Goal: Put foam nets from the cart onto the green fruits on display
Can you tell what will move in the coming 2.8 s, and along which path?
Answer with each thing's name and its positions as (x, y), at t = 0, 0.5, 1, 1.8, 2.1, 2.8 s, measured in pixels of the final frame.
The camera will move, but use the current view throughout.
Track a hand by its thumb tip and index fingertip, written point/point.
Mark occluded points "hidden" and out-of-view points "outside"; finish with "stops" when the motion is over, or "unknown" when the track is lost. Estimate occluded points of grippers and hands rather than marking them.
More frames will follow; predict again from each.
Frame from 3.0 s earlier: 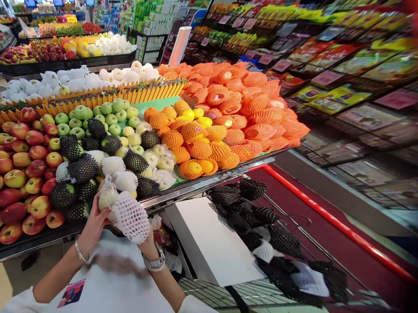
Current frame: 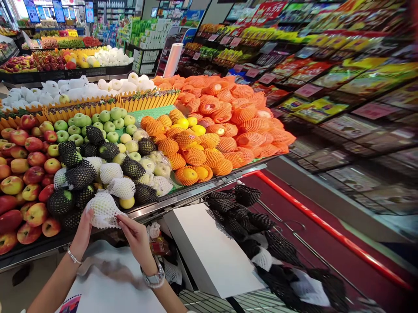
white foam net: (103, 210) (113, 219) (111, 223) (109, 223) (110, 223) (109, 220)
pale green fruit: (103, 211) (113, 219) (109, 225) (109, 224) (110, 224) (109, 221)
left hand: (93, 206)/(100, 201) (107, 229)/(106, 209) (107, 241)/(102, 212) (104, 233)/(108, 213) (108, 231)/(110, 218) (99, 217)/(96, 199)
right hand: (120, 223)/(114, 215) (127, 224)/(121, 209) (130, 223)/(114, 209) (118, 239)/(107, 214) (113, 236)/(108, 212) (105, 242)/(120, 204)

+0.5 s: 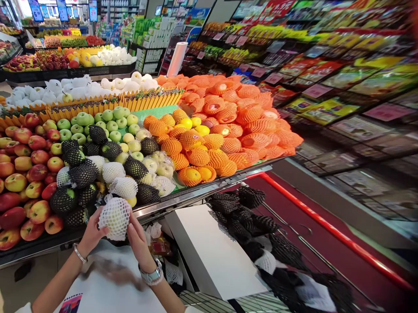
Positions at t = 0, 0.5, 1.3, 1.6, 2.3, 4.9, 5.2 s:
white foam net: (115, 217) (113, 221) (111, 222) (112, 221) (111, 218) (99, 211) (93, 209)
pale green fruit: (115, 218) (111, 223) (111, 223) (112, 223) (111, 219) (100, 214) (94, 211)
white foam net: hidden hidden hidden hidden hidden (162, 229) (165, 214)
left hand: (109, 227)/(108, 208) (109, 240)/(104, 210) (106, 231)/(110, 212) (110, 230)/(112, 217) (101, 216)/(98, 198) (92, 225)/(97, 215) (121, 231)/(130, 225)
right hand: (129, 223)/(123, 208) (132, 222)/(116, 208) (120, 238)/(109, 213) (115, 235)/(110, 211) (107, 240)/(122, 203) (160, 221)/(159, 223) unknown

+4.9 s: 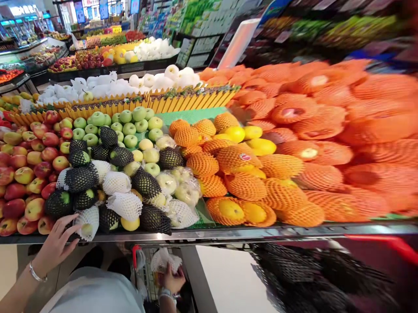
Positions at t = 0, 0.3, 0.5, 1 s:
white foam net: (167, 261) (169, 248) (170, 235) (111, 233)
left hand: (75, 235)/(83, 226) (97, 257)/(108, 255) (102, 270)/(115, 263) (87, 239)/(89, 236)

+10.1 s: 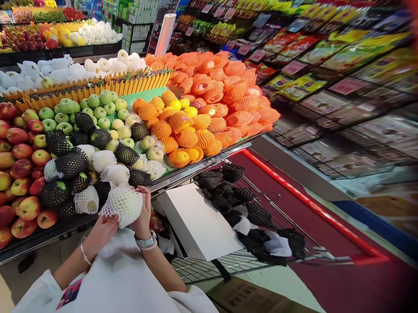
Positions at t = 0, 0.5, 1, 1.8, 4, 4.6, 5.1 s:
white foam net: (122, 205) (126, 202) (131, 204) (136, 188) (142, 151) stops
pale green fruit: (123, 206) (126, 204) (131, 206) (136, 190) (142, 152) stops
white foam net: hidden hidden hidden hidden (164, 179) (110, 201) (117, 192)
right hand: (142, 192)/(137, 189) (141, 201)/(136, 188) (148, 203)/(138, 189) (143, 192)/(142, 179) (171, 193)/(170, 190) (116, 210)/(123, 197) (121, 208)/(124, 205)

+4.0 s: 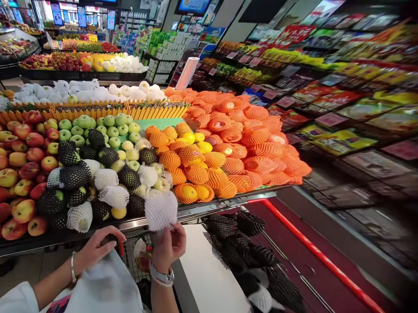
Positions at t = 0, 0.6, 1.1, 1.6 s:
white foam net: (161, 210) (100, 221) (110, 213) (103, 207)
left hand: (116, 242)/(124, 242) (96, 229)/(97, 226) (97, 233)/(98, 234) (90, 224)/(92, 229)
right hand: (166, 228)/(166, 225) (103, 232)/(114, 220) (110, 232)/(113, 228) (99, 235)/(97, 221)

